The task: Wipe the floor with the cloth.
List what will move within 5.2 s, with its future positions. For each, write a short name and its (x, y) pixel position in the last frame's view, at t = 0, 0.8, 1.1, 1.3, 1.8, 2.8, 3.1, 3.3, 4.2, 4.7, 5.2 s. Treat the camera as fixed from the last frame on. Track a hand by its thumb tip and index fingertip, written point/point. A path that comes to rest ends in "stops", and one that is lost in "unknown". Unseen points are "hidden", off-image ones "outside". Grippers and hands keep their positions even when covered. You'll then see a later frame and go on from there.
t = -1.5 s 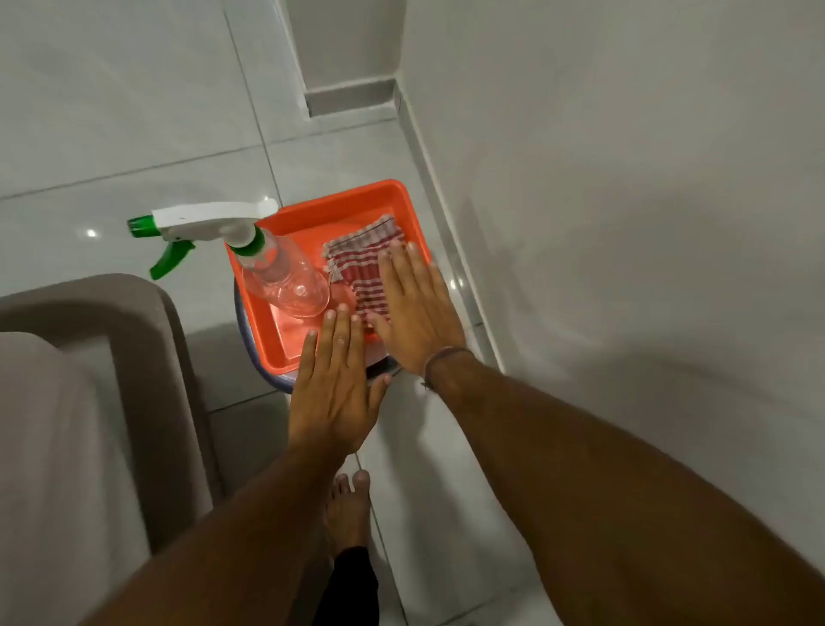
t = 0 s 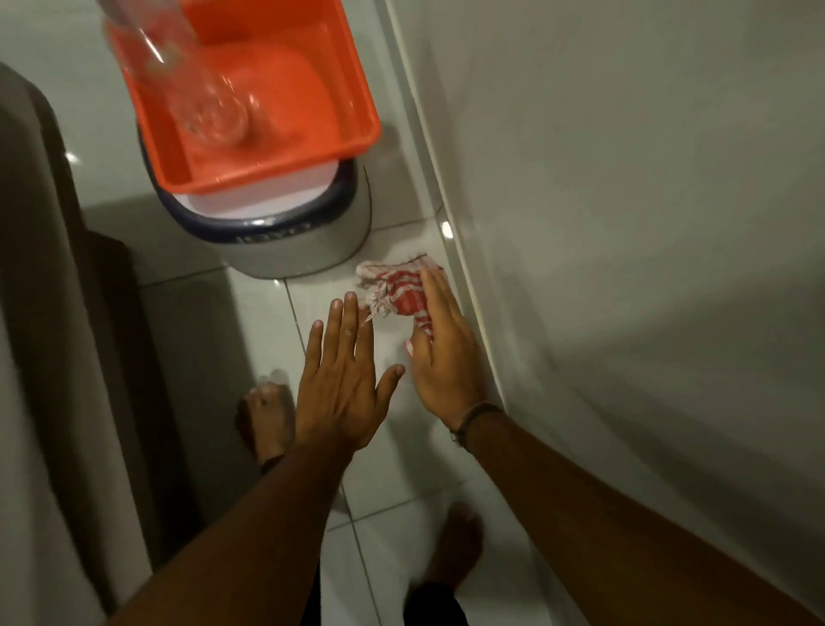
red and white striped cloth: (405, 294) (431, 340) (431, 332) (439, 311) (456, 362) (460, 380) (480, 449) (455, 362) (453, 353) (454, 362) (470, 420)
left hand: (402, 365)/(363, 310) (398, 379)/(380, 345) stops
right hand: (412, 329)/(428, 274) (414, 363)/(429, 332) (414, 353)/(428, 324) (425, 331)/(439, 303) (447, 386)/(461, 361) (453, 409)/(470, 386) (470, 460)/(485, 440) (442, 377)/(458, 353) (446, 376)/(462, 352) (446, 379)/(462, 355) (462, 437)/(477, 411)

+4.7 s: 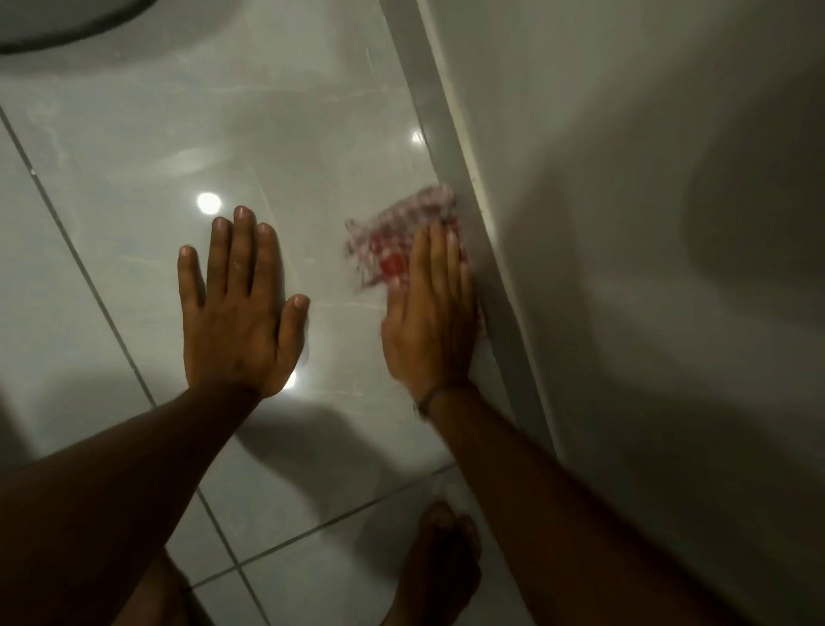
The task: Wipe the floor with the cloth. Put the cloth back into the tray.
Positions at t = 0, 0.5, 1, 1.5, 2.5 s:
red and white striped cloth: (412, 252) (450, 360) (398, 206) (499, 482) hidden
left hand: (297, 294)/(252, 224) (293, 294)/(248, 225) (295, 293)/(251, 224) (263, 359)/(217, 286) unknown
right hand: (399, 285)/(429, 237) (438, 394)/(463, 344) (387, 250)/(413, 195) (508, 508)/(513, 457) unknown

